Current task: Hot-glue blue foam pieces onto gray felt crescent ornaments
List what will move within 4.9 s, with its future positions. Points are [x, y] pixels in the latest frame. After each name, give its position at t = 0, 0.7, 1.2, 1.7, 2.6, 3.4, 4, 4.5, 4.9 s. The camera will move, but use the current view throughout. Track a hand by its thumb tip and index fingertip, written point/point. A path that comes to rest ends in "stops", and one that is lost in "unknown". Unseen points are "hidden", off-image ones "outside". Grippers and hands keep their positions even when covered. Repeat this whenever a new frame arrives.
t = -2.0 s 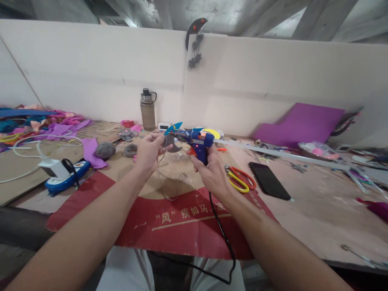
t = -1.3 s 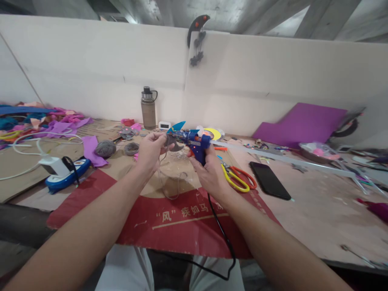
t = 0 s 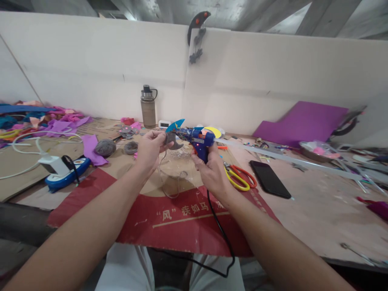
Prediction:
gray and blue crescent ornament with string: [172, 134] [172, 134] [171, 134] [169, 133] [178, 136] [182, 137] stops
blue hot glue gun: [201, 143] [204, 142] [205, 141] [208, 141] [211, 157] stops
left hand: [169, 133]/[164, 137] [168, 133]/[164, 136] [167, 133]/[163, 137] [165, 131]/[160, 135] [171, 138]/[171, 137] [178, 136]/[173, 138] [177, 138]/[172, 139] [181, 138]/[179, 139] [178, 137]/[175, 139]
right hand: [194, 154]/[194, 144] [197, 152]/[198, 141] [198, 153]/[199, 141] [200, 151]/[202, 144] [170, 144]/[177, 142] [192, 136]/[192, 138] [192, 135]/[189, 138] [193, 135]/[197, 140] [190, 136]/[193, 142]

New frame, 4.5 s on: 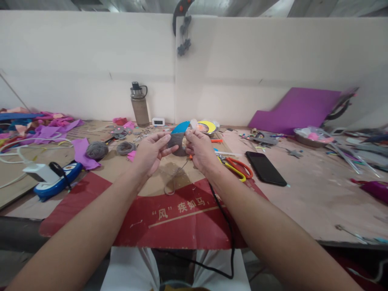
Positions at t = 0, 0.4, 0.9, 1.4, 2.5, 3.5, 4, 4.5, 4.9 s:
gray and blue crescent ornament with string: [177, 136] [174, 136] [174, 139] [175, 138] [170, 137] [156, 130] [175, 141] [165, 135] [159, 135]
left hand: [171, 135]/[170, 136] [168, 134]/[166, 137] [166, 135]/[168, 136] [172, 138]/[167, 135] [175, 137]/[178, 139] [148, 131]/[150, 131] [169, 140]/[168, 143] [157, 135]/[157, 137] [149, 138]/[149, 137]
right hand: [184, 131]/[189, 136] [180, 132]/[185, 138] [179, 134]/[184, 141] [181, 133]/[182, 138] [178, 140]/[176, 140] [171, 147]/[173, 157] [183, 138]/[183, 142] [204, 133]/[213, 143] [202, 157]/[203, 163]

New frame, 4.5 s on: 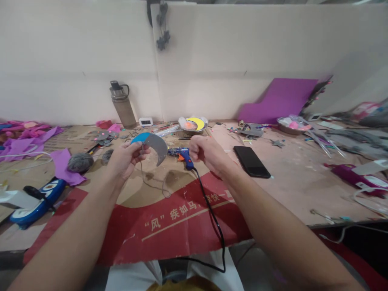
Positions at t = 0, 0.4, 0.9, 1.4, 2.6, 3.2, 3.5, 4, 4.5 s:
gray and blue crescent ornament with string: [152, 141] [145, 141] [149, 143] [154, 146] [140, 140] [146, 144] [150, 146] stops
blue hot glue gun: [184, 155] [184, 155] [184, 155] [184, 155] [191, 138] [178, 141] [176, 143] [174, 147] [173, 148]
left hand: [142, 143]/[143, 145] [135, 146]/[135, 145] [139, 147]/[140, 146] [145, 149]/[146, 149] [132, 145]/[132, 144] [140, 146]/[139, 148] [144, 149]/[145, 149] [147, 150]/[146, 150] [148, 149]/[147, 151]
right hand: [190, 139]/[199, 149] [191, 160]/[193, 166] unknown

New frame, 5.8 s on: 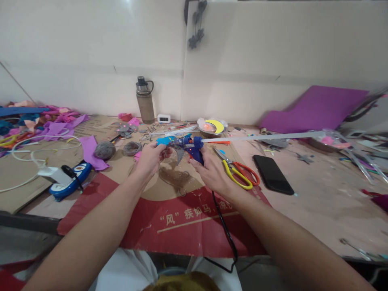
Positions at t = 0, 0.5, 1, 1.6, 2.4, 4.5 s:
blue hot glue gun: [193, 147] [195, 146] [197, 146] [198, 145] [200, 143] [207, 139]
right hand: [190, 158]/[189, 145] [192, 156]/[189, 141] [194, 155]/[192, 145] [195, 155]/[193, 147] [196, 154]/[195, 145] [201, 150]/[204, 147]

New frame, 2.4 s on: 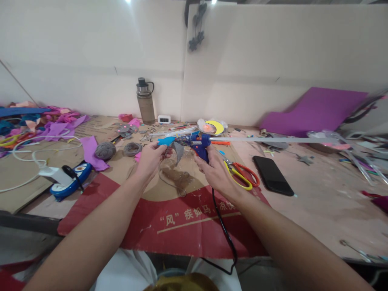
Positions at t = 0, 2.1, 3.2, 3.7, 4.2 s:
blue hot glue gun: [199, 144] [207, 140] [199, 145] [196, 149] [204, 143]
right hand: [196, 155]/[195, 145] [201, 151]/[204, 147] [194, 155]/[196, 153] [193, 158]/[191, 147] [198, 153]/[199, 149]

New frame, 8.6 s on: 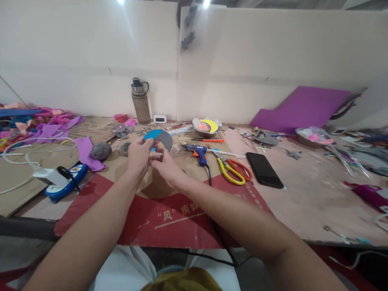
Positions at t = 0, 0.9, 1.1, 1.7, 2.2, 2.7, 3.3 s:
gray and blue crescent ornament with string: [161, 136] [166, 140] [167, 140] [168, 139] [168, 139] [169, 140] [165, 141]
left hand: [153, 139]/[154, 140] [159, 143]/[161, 143] [159, 142]/[162, 142] [162, 141]/[162, 142] [160, 140]/[158, 141] stops
right hand: [148, 162]/[154, 151] [172, 134]/[172, 136] [174, 133]/[174, 135] [175, 132]/[173, 135] [173, 133]/[172, 135] [175, 133]/[175, 138] [172, 135]/[174, 139]

